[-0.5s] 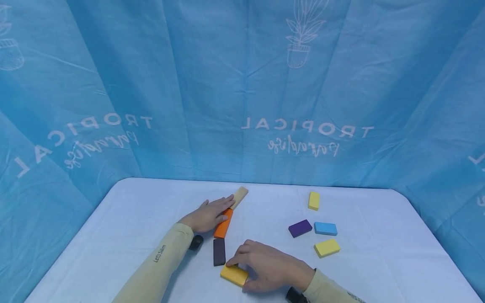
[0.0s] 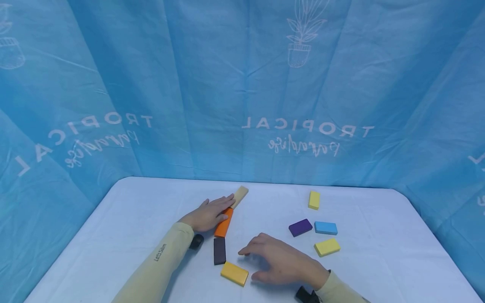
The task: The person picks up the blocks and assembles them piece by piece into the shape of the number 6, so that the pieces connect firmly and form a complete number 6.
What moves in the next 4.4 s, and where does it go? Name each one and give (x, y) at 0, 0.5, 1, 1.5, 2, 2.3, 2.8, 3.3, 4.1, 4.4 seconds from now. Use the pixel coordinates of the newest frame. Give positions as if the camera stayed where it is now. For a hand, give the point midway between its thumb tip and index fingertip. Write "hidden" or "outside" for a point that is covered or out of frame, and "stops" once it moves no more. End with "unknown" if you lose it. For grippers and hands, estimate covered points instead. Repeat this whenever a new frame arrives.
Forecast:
right hand: (240, 264) (252, 250) (270, 236) (284, 226) (291, 221) (294, 219) (295, 222) (294, 226) stops

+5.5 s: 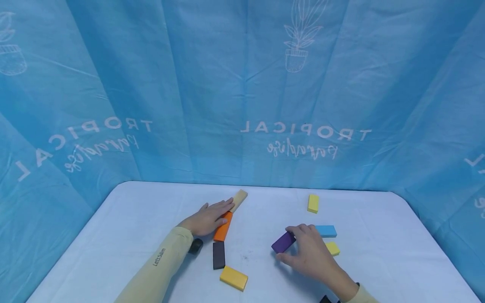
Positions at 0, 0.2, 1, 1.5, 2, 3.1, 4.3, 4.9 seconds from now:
purple block: (283, 242) (280, 247) (272, 260) (268, 267) (263, 270) stops
right hand: (275, 242) (272, 246) (263, 261) (260, 267) (257, 271) (253, 272) (252, 271) (264, 256)

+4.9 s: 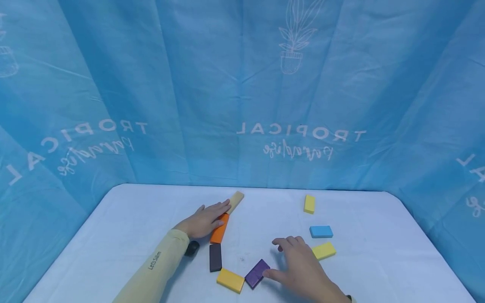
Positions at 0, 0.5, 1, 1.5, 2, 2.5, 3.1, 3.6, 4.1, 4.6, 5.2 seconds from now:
right hand: (261, 258) (277, 244) (300, 230) (315, 224) (321, 226) (318, 231) (316, 232) (314, 232) (316, 232) (317, 229) (310, 227)

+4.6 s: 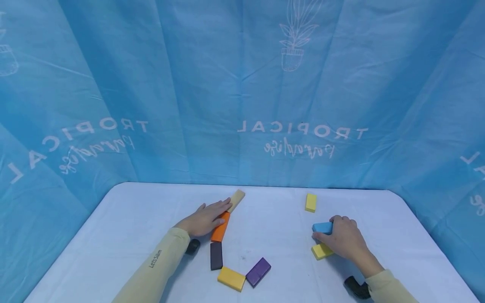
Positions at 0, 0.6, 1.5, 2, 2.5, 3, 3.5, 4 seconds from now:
light blue block: (324, 228) (318, 226) (303, 229) (293, 230) (284, 231) (280, 233) (274, 237) (271, 241)
right hand: (318, 228) (311, 225) (296, 228) (285, 228) (276, 229) (271, 232) (266, 236) (263, 239)

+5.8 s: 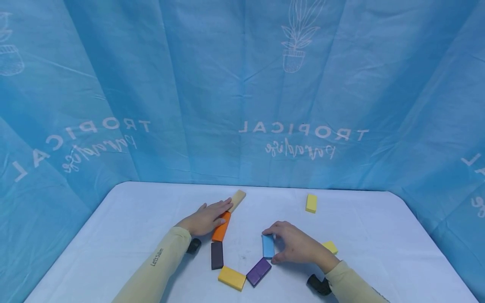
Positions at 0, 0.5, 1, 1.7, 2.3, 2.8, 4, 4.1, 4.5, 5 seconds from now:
right hand: (260, 246) (259, 246) (259, 246) (260, 244) (271, 241) (288, 238) (320, 243) (320, 244) (318, 249) (317, 250)

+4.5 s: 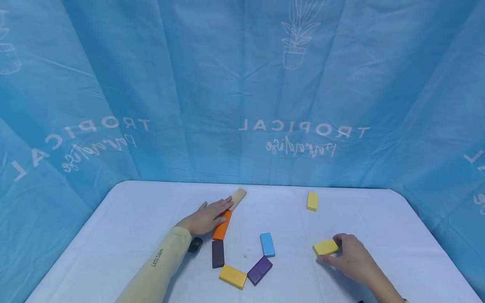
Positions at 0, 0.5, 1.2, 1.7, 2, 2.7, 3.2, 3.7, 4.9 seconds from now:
pale yellow block: (326, 247) (326, 247) (320, 239) (312, 234) (306, 229) (289, 221) (278, 218) (270, 216) (261, 219)
right hand: (319, 247) (318, 248) (314, 240) (305, 233) (298, 230) (283, 220) (271, 217) (263, 216) (255, 218)

